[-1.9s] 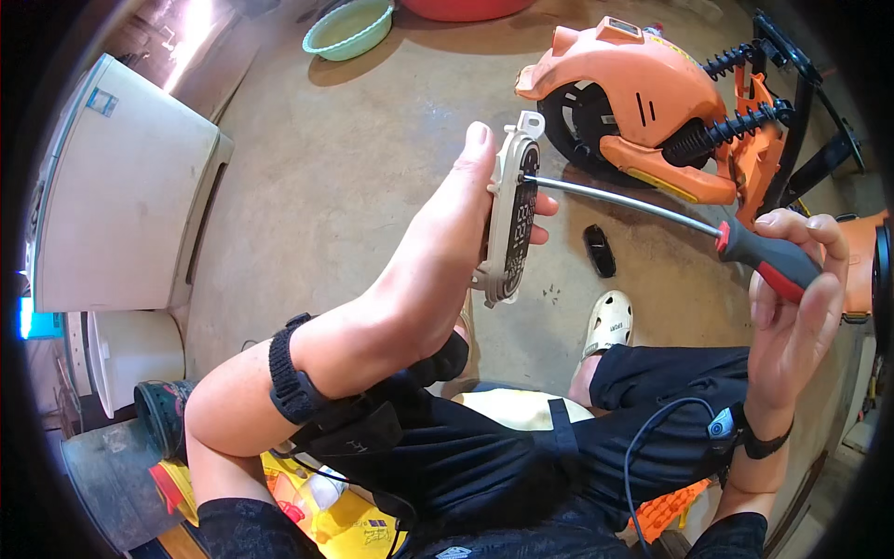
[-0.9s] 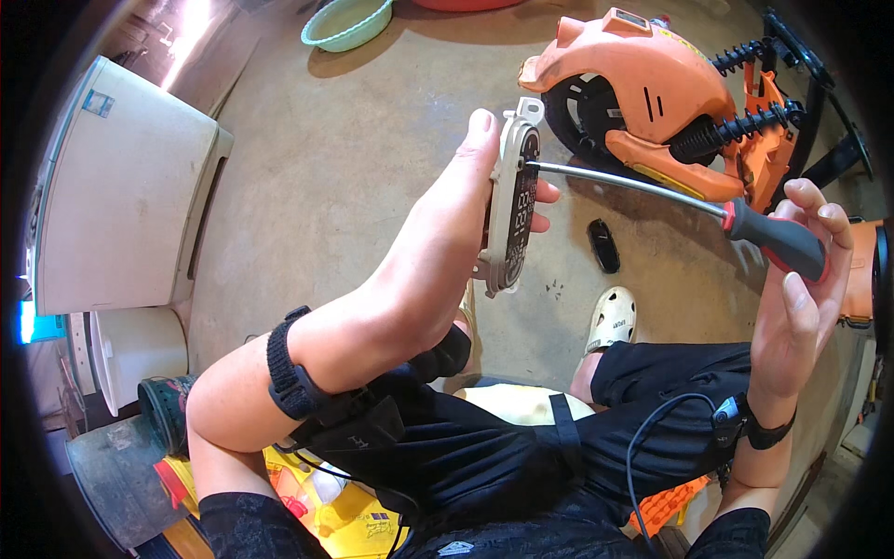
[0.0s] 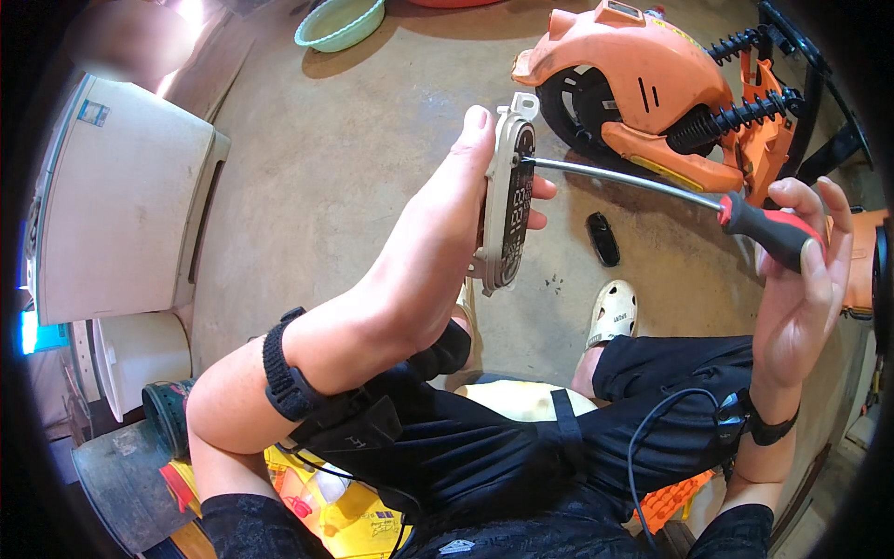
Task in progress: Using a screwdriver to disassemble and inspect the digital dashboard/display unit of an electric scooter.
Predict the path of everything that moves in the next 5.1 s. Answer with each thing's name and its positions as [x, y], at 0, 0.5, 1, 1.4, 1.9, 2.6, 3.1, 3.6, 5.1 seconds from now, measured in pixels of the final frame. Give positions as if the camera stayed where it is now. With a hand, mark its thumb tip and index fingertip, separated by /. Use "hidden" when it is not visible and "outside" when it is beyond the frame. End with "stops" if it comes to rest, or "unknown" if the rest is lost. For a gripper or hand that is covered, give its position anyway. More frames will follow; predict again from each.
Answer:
scooter dashboard display unit: [508, 197] [502, 192] [484, 181] [482, 181] [476, 182] [513, 199] [540, 240] [551, 253] [464, 222]
red and black screwdriver: [712, 205] [726, 205] [736, 199] [733, 202] [752, 251] [759, 252] [759, 262] [763, 259] hidden
small black screw: [521, 159] [529, 167] [548, 149] [547, 156] [541, 163] hidden hidden hidden hidden
left hand: [473, 118]/[535, 158] [464, 112]/[521, 144] [539, 160]/[518, 125] [536, 162]/[516, 126] [526, 164]/[511, 126] [534, 232]/[531, 209] [530, 254]/[531, 242] [541, 263]/[542, 252] [428, 109]/[513, 139]
right hand: [818, 242]/[806, 173] [833, 261]/[831, 187] [837, 250]/[834, 188] [837, 255]/[831, 189] [838, 245]/[829, 189] [835, 235]/[830, 182] [825, 259]/[830, 208] [812, 271]/[827, 224] unknown

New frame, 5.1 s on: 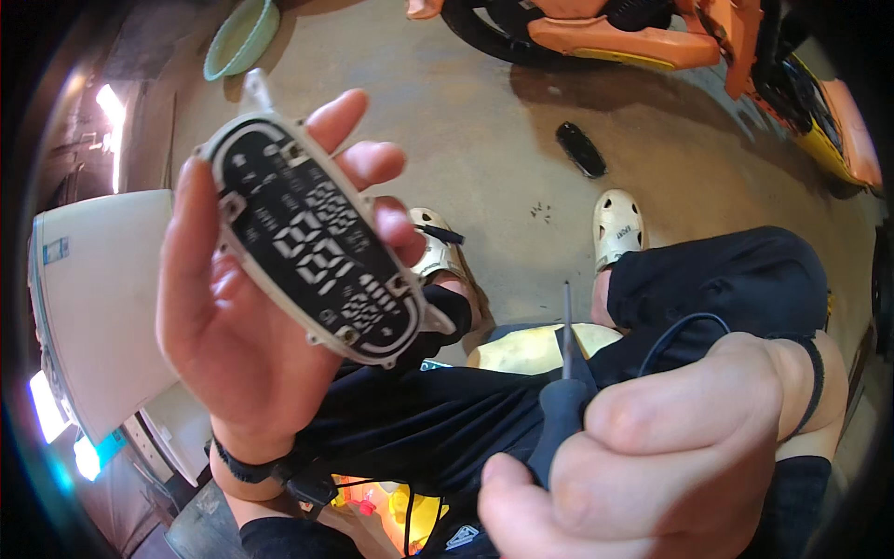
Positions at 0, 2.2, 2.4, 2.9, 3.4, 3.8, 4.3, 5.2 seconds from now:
scooter dashboard display unit: [310, 240] [354, 233] [366, 227] [356, 232] [350, 222] [347, 234] [369, 233] [345, 231]
red and black screwdriver: hidden [574, 407] [580, 406] [556, 397] [551, 406] [581, 408] [581, 402] [569, 397]
left hand: [188, 168]/[354, 100] [233, 157]/[402, 110] [223, 141]/[414, 103] [228, 156]/[409, 112] [197, 170]/[358, 105] [215, 176]/[379, 121] [253, 145]/[423, 118] [210, 224]/[409, 93]

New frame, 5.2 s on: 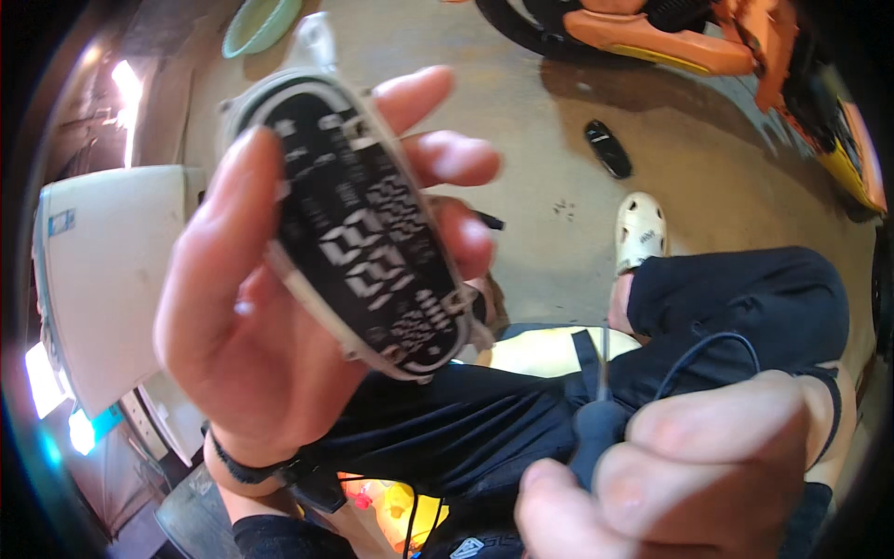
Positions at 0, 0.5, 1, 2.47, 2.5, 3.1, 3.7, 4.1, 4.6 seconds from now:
scooter dashboard display unit: [356, 231] [345, 230] [343, 208] [382, 237] [375, 241] [349, 251] [341, 242] [328, 233] [306, 231]
red and black screwdriver: [599, 419] [848, 216] [770, 138] [719, 156] [708, 157] [694, 183] [681, 153] [666, 135] [660, 105]
small black screw: hidden [354, 137] [345, 117] [375, 166] [377, 169] [344, 181] [346, 166] [318, 162] [294, 156]
left hand: [184, 217]/[435, 72] [161, 146]/[406, 71] [182, 134]/[395, 51] [241, 139]/[399, 119] [242, 143]/[398, 124] [232, 123]/[396, 143] [207, 134]/[371, 131] [193, 132]/[357, 126] [176, 138]/[341, 113]

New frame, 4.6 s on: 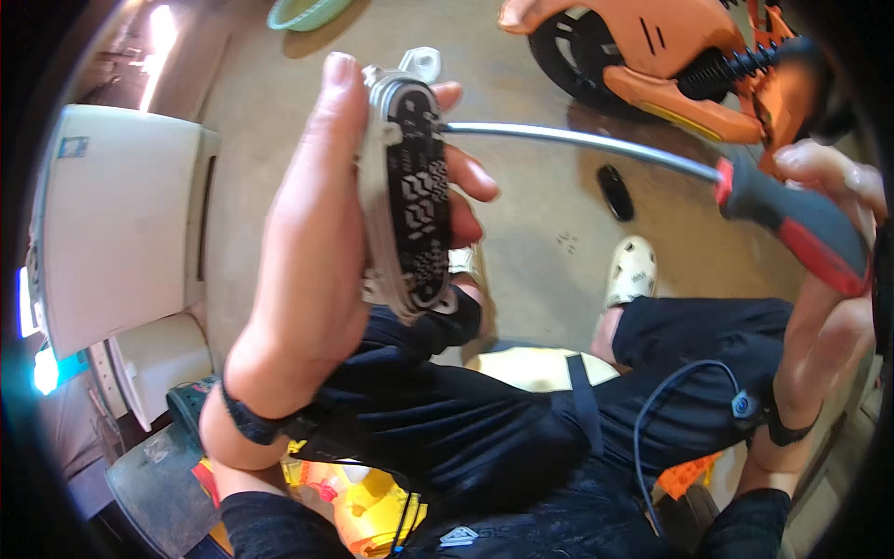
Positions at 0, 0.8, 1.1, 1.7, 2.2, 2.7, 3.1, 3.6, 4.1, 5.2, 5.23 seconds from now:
scooter dashboard display unit: [411, 193] [428, 212] [418, 204] [439, 204] [440, 209] [448, 207] [438, 209] stops
red and black screwdriver: [698, 169] [710, 147] [711, 156] [696, 200] [704, 190] [704, 182] [697, 182] [697, 190] [702, 187] [690, 183] [690, 183]
small black screw: [437, 127] [457, 120] [455, 120] [467, 147] [468, 149] [476, 149] [462, 148] stops
left hand: [333, 67]/[454, 108] [379, 74]/[466, 111] [362, 62]/[463, 110] [360, 76]/[478, 120] [367, 76]/[481, 125] [378, 78]/[484, 123] [362, 85]/[473, 122] [362, 84]/[474, 122] [364, 76]/[479, 118] [367, 83]/[476, 127] [366, 82]/[477, 125]

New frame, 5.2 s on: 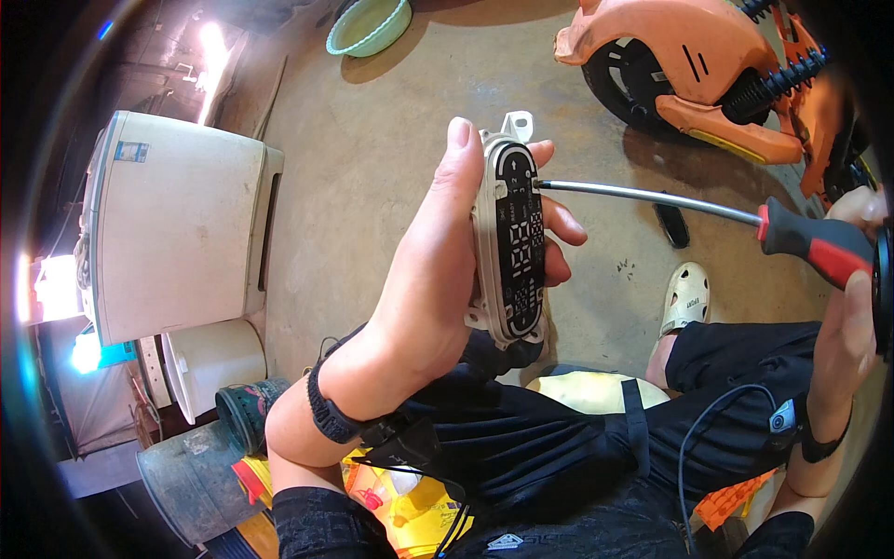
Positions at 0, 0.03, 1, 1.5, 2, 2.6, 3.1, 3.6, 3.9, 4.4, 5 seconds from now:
scooter dashboard display unit: [511, 238] [512, 236] [518, 238] [518, 238] hidden hidden [519, 239] [520, 239] [524, 238] [493, 216] [490, 212]
red and black screwdriver: [733, 214] [733, 214] [744, 214] [742, 210] [737, 209] [743, 209] [743, 205] [745, 204] [750, 217] [770, 216] [775, 223]
small black screw: [536, 184] [537, 182] [545, 184] [542, 183] [540, 184] [540, 181] [541, 182] [542, 181] [549, 181] [558, 172] [561, 181]

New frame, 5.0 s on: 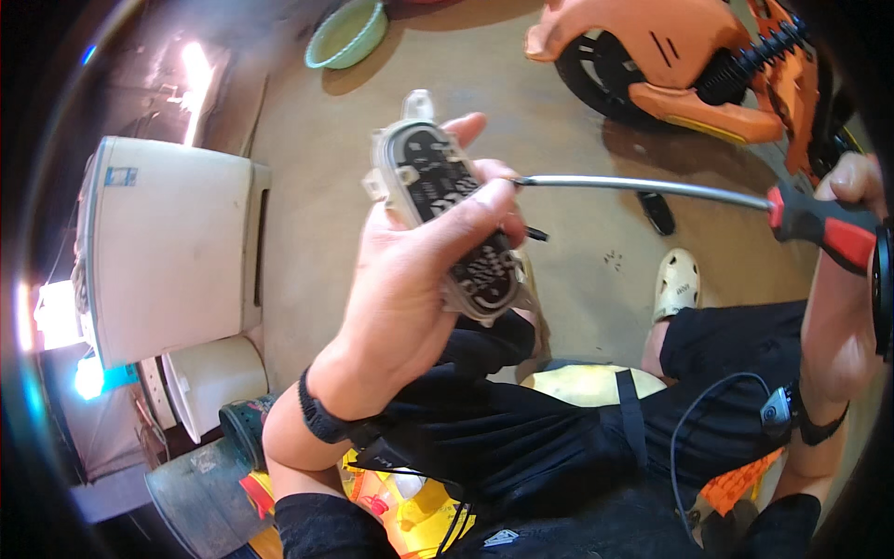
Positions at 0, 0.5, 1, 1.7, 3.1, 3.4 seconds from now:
scooter dashboard display unit: [447, 218] [458, 212] [547, 127] [614, 235] [500, 181] [506, 171]
red and black screwdriver: [740, 200] [709, 404] [734, 375] [762, 244] [732, 220] [719, 220]
left hand: [505, 186]/[472, 131] [515, 176]/[483, 133] [573, 157]/[563, 129] [600, 251]/[603, 237] [393, 92]/[527, 98] [399, 78]/[531, 91]

